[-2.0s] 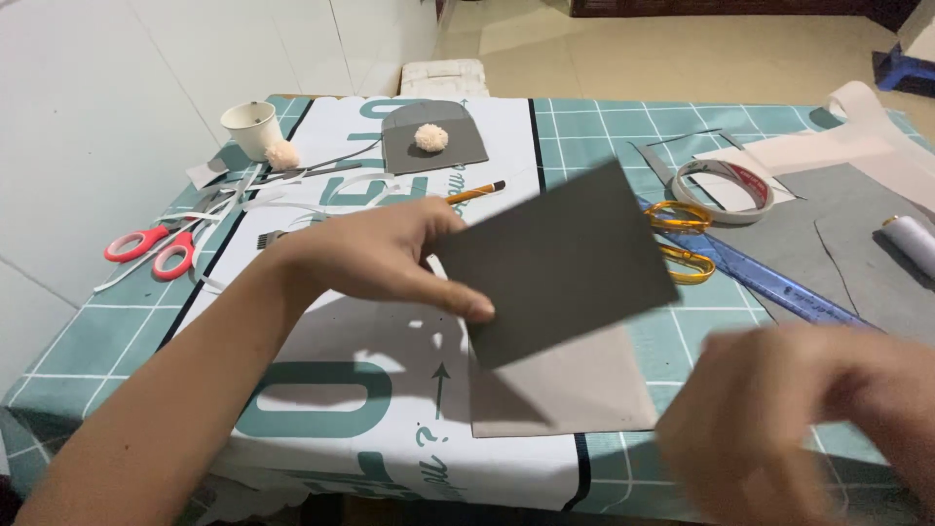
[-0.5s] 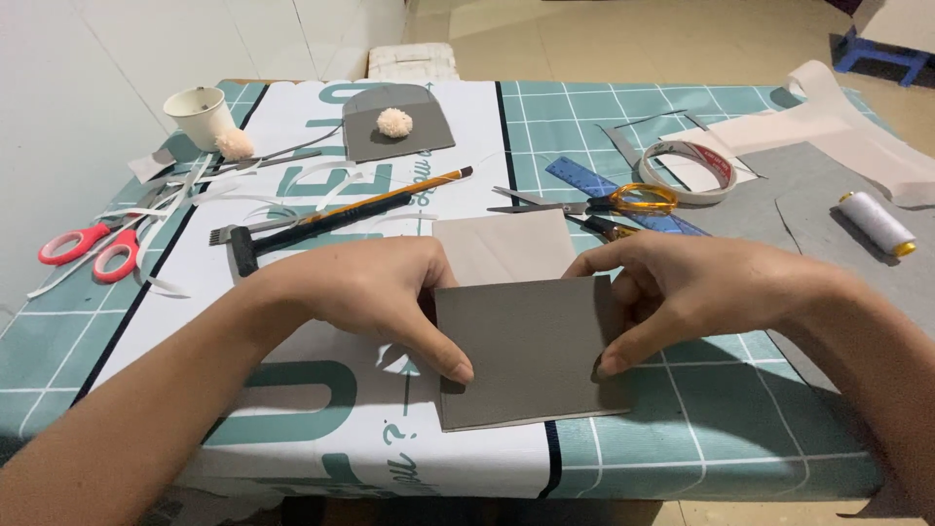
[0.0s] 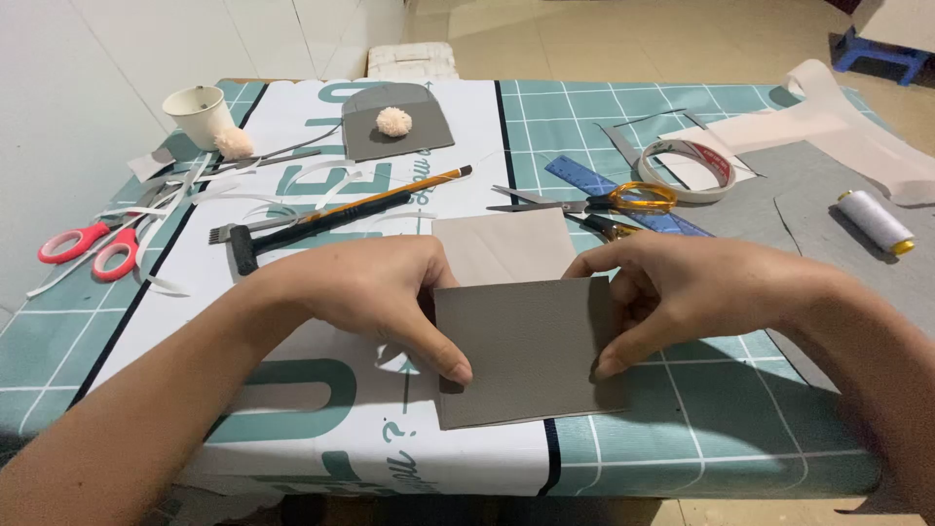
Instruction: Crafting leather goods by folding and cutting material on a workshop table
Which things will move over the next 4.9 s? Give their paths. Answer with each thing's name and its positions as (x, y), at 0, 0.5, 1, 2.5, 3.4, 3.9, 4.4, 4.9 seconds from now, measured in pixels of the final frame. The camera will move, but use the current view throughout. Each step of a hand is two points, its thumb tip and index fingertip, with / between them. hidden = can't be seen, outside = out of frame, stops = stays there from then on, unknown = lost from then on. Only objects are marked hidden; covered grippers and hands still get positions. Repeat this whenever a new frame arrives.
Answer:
left hand: (468, 380)/(449, 377) (468, 381)/(443, 376) (465, 384)/(447, 379) (462, 387)/(428, 371) stops
right hand: (603, 370)/(560, 313) (601, 372)/(562, 304) (603, 373)/(562, 308) (601, 372)/(566, 310) (607, 422)/(565, 324) (571, 412)/(530, 264) (511, 445)/(497, 275) (626, 394)/(563, 269)

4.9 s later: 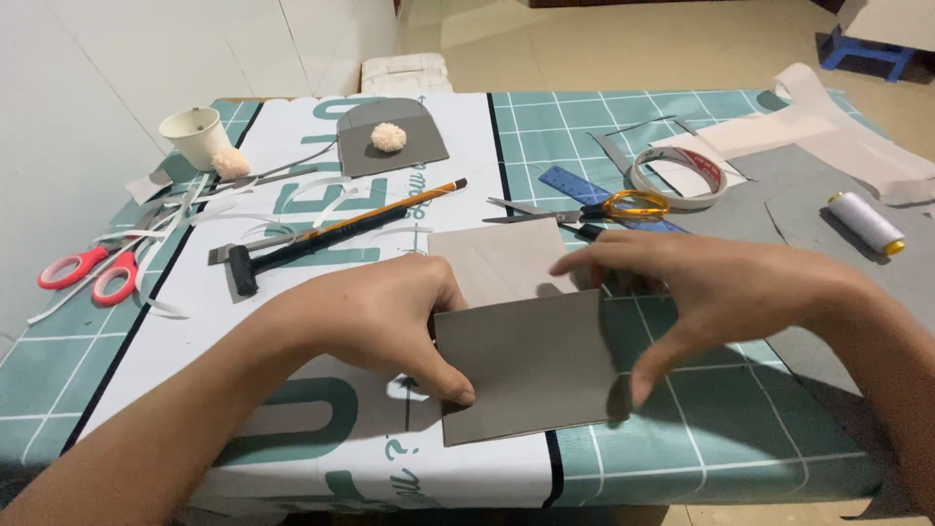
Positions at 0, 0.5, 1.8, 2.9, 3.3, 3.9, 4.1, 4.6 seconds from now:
left hand: (462, 400)/(428, 384) (490, 383)/(492, 356) (501, 321)/(490, 333) stops
right hand: (623, 404)/(557, 280) (604, 378)/(577, 308) (585, 352)/(565, 303) (597, 374)/(561, 292) (599, 369)/(557, 279) (622, 503)/(553, 336) outside/(545, 363) outside/(483, 373)

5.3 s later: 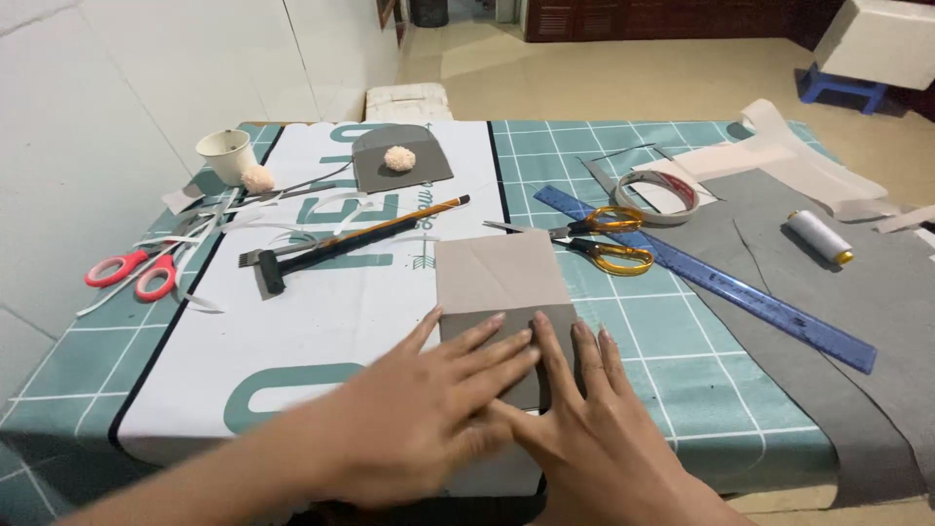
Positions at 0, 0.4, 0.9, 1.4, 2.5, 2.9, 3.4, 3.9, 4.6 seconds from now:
dark grey leather rectangle: (510, 354) (510, 354) (510, 354) (510, 354) (510, 354) (511, 380) (526, 286) (539, 205) (558, 236)
large leather panel with pale inner side: (503, 300) (503, 300) (503, 300) (503, 300) (503, 300) (508, 318) (551, 238) (489, 286) (500, 240)
left hand: (500, 397)/(538, 331) (445, 357)/(440, 277) (515, 462)/(521, 339) (510, 472)/(512, 340) (454, 411)/(437, 305) (457, 269)/(478, 249) (422, 85)/(516, 153) (490, 221)/(495, 221) (546, 306)/(549, 263)
right hand: (509, 504)/(472, 384) outside/(456, 394) outside/(589, 380) (507, 451)/(532, 315) (543, 469)/(562, 316) (555, 480)/(534, 369) (634, 199)/(616, 204) (581, 211)/(563, 205) (574, 207)/(547, 188)

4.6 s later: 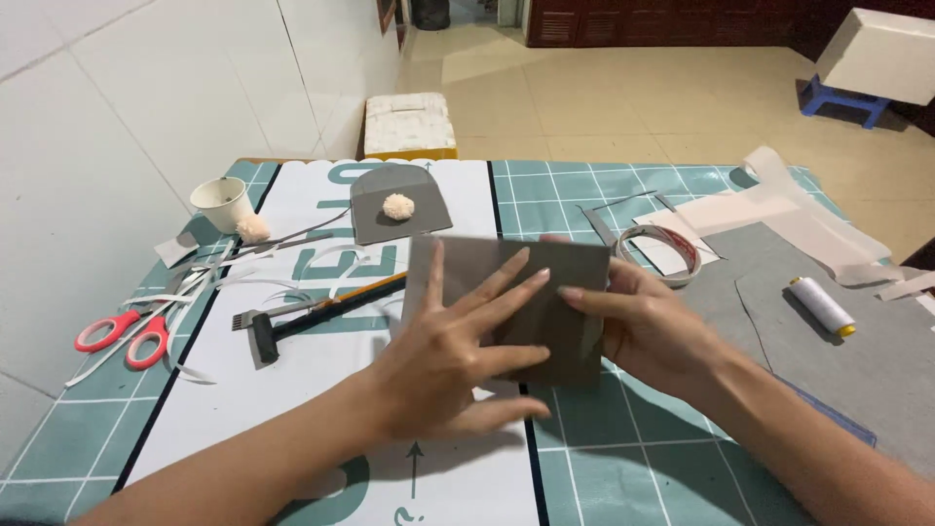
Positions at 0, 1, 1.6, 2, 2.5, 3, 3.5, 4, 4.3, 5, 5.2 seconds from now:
dark grey leather rectangle: (555, 314) (552, 391) (545, 413) (545, 413) (545, 413) (545, 413) (545, 413) (545, 413) (545, 413) (545, 413) (561, 415)
large leather panel with pale inner side: (497, 310) (480, 429) (469, 443) (469, 443) (469, 443) (469, 443) (469, 443) (469, 443) (469, 443) (469, 443) (462, 447)
threaded sewing needle: hidden hidden (634, 218) (642, 214) (516, 351) (613, 197) (760, 143) (781, 161) (789, 148) (814, 145) (692, 178)
left hand: (541, 400)/(546, 352) (498, 349)/(493, 319) (389, 248)/(391, 244) (402, 255)/(403, 261) (499, 298)/(499, 303) (475, 305)/(453, 288) (404, 369)/(386, 336) (351, 339)/(331, 306) (354, 326)/(329, 301) (543, 425)/(576, 342) (548, 452)/(587, 356)
right hand: (572, 288)/(545, 259) (552, 338)/(531, 318) (647, 224)/(641, 211) (647, 216)/(644, 207) (522, 354)/(507, 338) (658, 200)/(618, 175) (762, 164)/(768, 141) (796, 173)/(783, 163) (802, 162)/(804, 155) (803, 149)/(789, 177) (691, 185)/(681, 212)

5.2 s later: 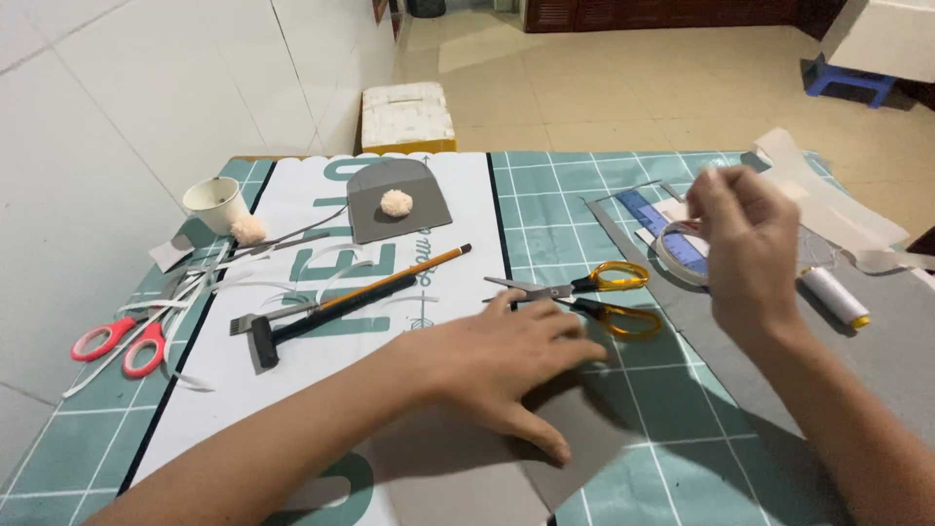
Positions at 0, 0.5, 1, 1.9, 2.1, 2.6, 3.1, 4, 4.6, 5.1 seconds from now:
dark grey leather rectangle: (573, 427) (467, 323) (463, 318) (477, 407) (475, 400) (466, 403) (466, 405) (466, 397) (473, 402) (481, 396)
large leather panel with pale inner side: (470, 460) (513, 390) (530, 362) (559, 413) (554, 401) (543, 403) (542, 406) (528, 396) (531, 396) (534, 391)
threaded sewing needle: (706, 175) (723, 168) (652, 220) (526, 314) (529, 311) (530, 314) (530, 318) (515, 305) stops
left hand: (559, 464)/(597, 361) (478, 298)/(472, 252) (470, 298)/(484, 267) (510, 345)/(502, 335) (512, 338)/(506, 346) (516, 333)/(498, 337) (515, 335)/(503, 337) (500, 317)/(508, 316) stops
right hand: (704, 183)/(693, 211) (740, 167)/(722, 188) outside/(919, 226) (526, 314)/(537, 344) (539, 310)/(548, 342) (553, 316)/(579, 342) (550, 318)/(573, 345) (538, 325)/(545, 337) (529, 319)/(536, 334) (529, 312)/(532, 329)

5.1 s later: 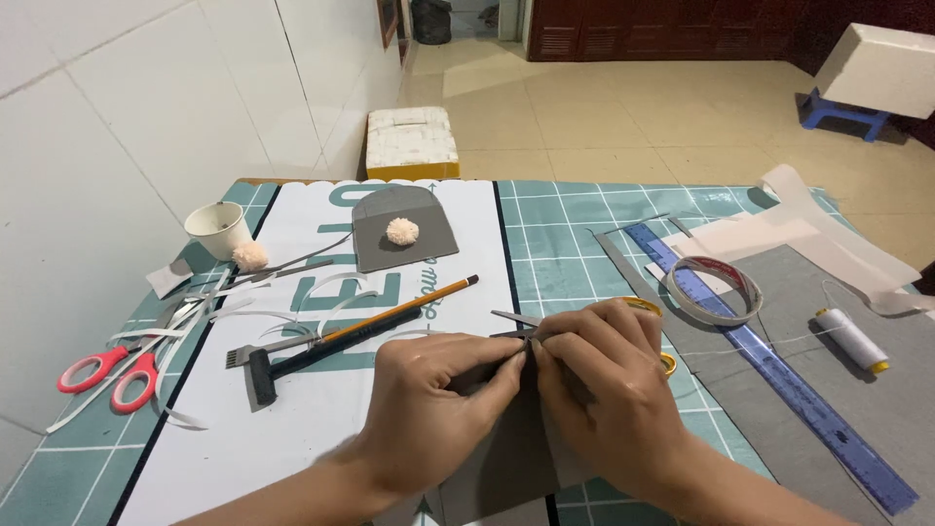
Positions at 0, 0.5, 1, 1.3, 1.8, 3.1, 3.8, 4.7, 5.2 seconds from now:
dark grey leather rectangle: (500, 446) (486, 424) (486, 426) (494, 426) (470, 378) hidden hidden (470, 385) (417, 376)
large leather panel with pale inner side: (555, 438) (542, 405) (540, 406) (543, 399) (525, 348) (523, 312) (496, 323) (556, 393) (510, 383)
threaded sewing needle: (532, 340) (527, 327) (526, 330) (527, 324) (507, 300) (530, 339) (565, 333) (744, 196) (769, 203)
left hand: (522, 357)/(526, 353) (503, 333)/(510, 326) (503, 334)/(516, 329) (514, 338)/(524, 331) (483, 299)/(485, 291) (513, 358)/(519, 343) (534, 395)/(543, 372) (505, 362)/(506, 347) (457, 313)/(458, 299)
right hand: (545, 348)/(548, 366) (545, 346)/(543, 358) (542, 345)/(556, 362) (544, 337)/(552, 355) (534, 336)/(538, 346) (544, 345)/(533, 336) (578, 314)/(559, 328) (740, 176)/(758, 201) (766, 218)/(765, 199)

